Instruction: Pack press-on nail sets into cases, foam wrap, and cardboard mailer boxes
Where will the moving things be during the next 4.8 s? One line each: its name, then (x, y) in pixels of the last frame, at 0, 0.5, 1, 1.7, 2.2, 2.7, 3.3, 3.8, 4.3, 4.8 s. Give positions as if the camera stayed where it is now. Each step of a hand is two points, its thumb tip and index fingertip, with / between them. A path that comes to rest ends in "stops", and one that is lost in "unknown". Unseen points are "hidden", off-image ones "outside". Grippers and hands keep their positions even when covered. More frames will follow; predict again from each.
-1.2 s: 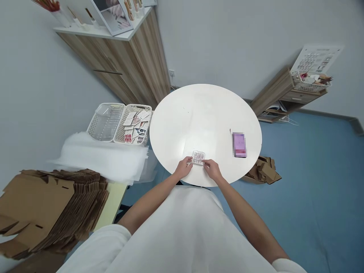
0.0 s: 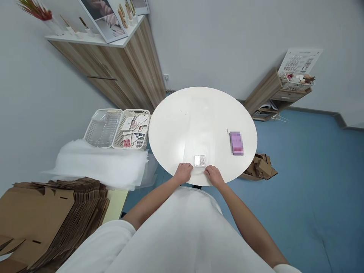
white foam wrap sheet: (200, 138) (201, 135) (201, 134) (203, 144) (199, 139) (199, 138) (199, 138) (198, 147) (199, 144) (197, 143)
left hand: (191, 175)/(193, 171) (189, 163)/(190, 163) (190, 164)/(196, 159) (195, 174)/(197, 168) (192, 164)/(192, 164) (186, 161)/(185, 162) (191, 161)/(194, 153) (192, 174)/(196, 165) (194, 165)/(194, 163) (184, 158)/(183, 159)
right hand: (206, 172)/(205, 173) (210, 166)/(208, 168) (208, 168)/(203, 166) (202, 176)/(201, 170) (204, 161)/(204, 158) (207, 156)/(204, 155) (205, 162)/(204, 156) (203, 175)/(201, 168) (203, 163)/(203, 164) (209, 157)/(210, 157)

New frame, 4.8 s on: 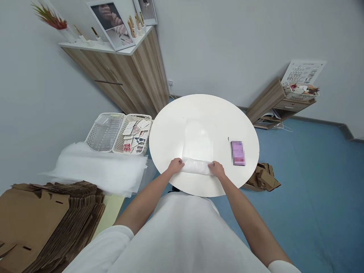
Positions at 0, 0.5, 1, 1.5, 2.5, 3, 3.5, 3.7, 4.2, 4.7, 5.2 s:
white foam wrap sheet: (198, 150) (197, 151) (197, 160) (197, 158) (199, 161) (200, 163) (197, 161) stops
left hand: (183, 165)/(182, 166) (193, 175)/(195, 162) (193, 183)/(195, 175) (189, 168)/(188, 167) (193, 178)/(195, 170) (193, 172)/(194, 170) (188, 166)/(187, 165) (185, 166)/(183, 166) (192, 173)/(192, 163) (192, 176)/(194, 170) (185, 163)/(183, 165)
right hand: (209, 165)/(210, 166) (200, 173)/(199, 166) (202, 184)/(201, 178) (204, 167)/(204, 167) (203, 180)/(202, 171) (204, 172)/(204, 174) (206, 166)/(206, 166) (211, 167)/(211, 165) (202, 174)/(200, 165) (204, 178)/(202, 173) (208, 164)/(209, 161)

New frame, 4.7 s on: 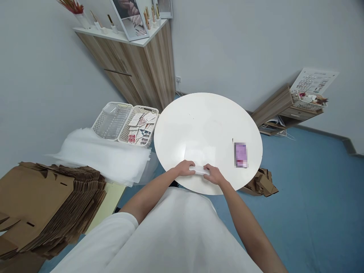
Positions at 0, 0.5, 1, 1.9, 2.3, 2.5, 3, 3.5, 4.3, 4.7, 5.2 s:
left hand: (194, 173)/(196, 167) (189, 160)/(186, 161) (194, 165)/(196, 160) (195, 167)/(195, 160) (191, 163)/(183, 157) (193, 164)/(190, 160) (197, 168)/(200, 163) (194, 171)/(199, 164) (192, 177)/(199, 169) (195, 158)/(194, 160) (194, 158)/(194, 155)
right hand: (205, 176)/(204, 170) (211, 163)/(211, 160) (212, 166)/(217, 162) (207, 169)/(205, 164) (205, 170)/(203, 164) (203, 171)/(201, 164) (202, 168)/(201, 164) (201, 170)/(199, 162) (202, 180)/(198, 170) (203, 161)/(203, 163) (205, 163)/(206, 157)

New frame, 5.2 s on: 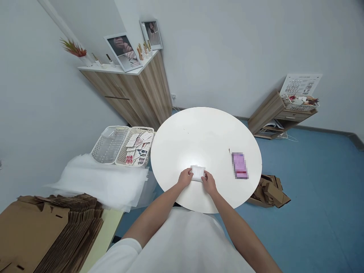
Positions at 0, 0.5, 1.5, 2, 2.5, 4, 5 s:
white foam wrap sheet: (197, 173) (198, 173) (164, 155) stops
brown cardboard mailer box: (30, 234) (30, 234) (30, 234) (30, 234) (30, 234) (22, 240) (11, 232)
left hand: (192, 174)/(192, 170) (192, 178)/(190, 171) (160, 168)/(159, 159) (158, 167)/(156, 158) (155, 182)/(153, 174) (55, 236)/(59, 235) (39, 244)/(53, 235)
right hand: (204, 178)/(204, 171) (203, 180)/(204, 171) (168, 165)/(171, 156) (166, 162)/(170, 154) (170, 173)/(171, 167) (63, 208)/(68, 206) (27, 218)/(39, 216)

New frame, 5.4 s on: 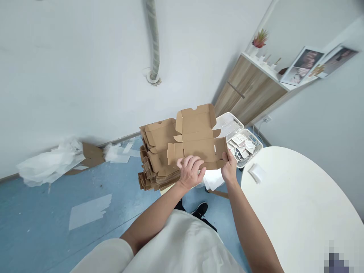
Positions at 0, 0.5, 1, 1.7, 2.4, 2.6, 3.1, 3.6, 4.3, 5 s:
brown cardboard mailer box: (197, 139) (273, 184) (307, 231) (300, 231) (291, 228) (290, 228) (289, 229) (295, 230) (298, 231) (294, 231)
left hand: (203, 169)/(203, 163) (235, 176)/(232, 163) (270, 209)/(274, 202) (278, 244)/(280, 230) (266, 235)/(281, 218) (261, 233)/(278, 219) (260, 233)/(281, 218) (265, 233)/(289, 222) (270, 217)/(274, 208) (269, 214)/(264, 215)
right hand: (225, 153)/(220, 149) (299, 215)/(292, 205) (332, 269)/(321, 256) (309, 245)/(311, 237) (300, 241)/(298, 232) (298, 239)/(306, 234) (302, 242)/(295, 233) (279, 247)/(291, 231) (275, 244)/(291, 230) (275, 248)/(292, 231)

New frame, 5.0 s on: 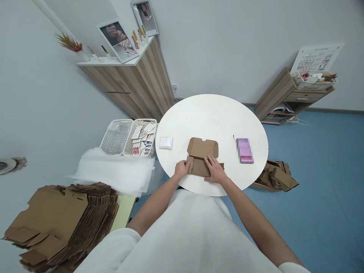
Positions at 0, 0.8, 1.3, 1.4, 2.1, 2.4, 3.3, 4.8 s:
white foam wrap sheet: (166, 143) (166, 143) (166, 143) (166, 143) (166, 143) (166, 143) (166, 143) (202, 156)
brown cardboard mailer box: (202, 159) (200, 157) (199, 155) (199, 155) (203, 155) (205, 155) (203, 147) (203, 147)
left hand: (189, 164)/(188, 167) (194, 177)/(189, 155) (193, 178)/(192, 154) (194, 178)/(192, 154) (195, 169)/(191, 155) (194, 169)/(193, 162) (172, 155)/(166, 151) (196, 160)/(196, 155)
right hand: (205, 180)/(205, 158) (205, 179)/(204, 158) (215, 166)/(225, 157) (216, 167)/(224, 160) (216, 168)/(217, 164) (218, 167)/(218, 163) (188, 161)/(190, 155) (209, 160)/(210, 160)

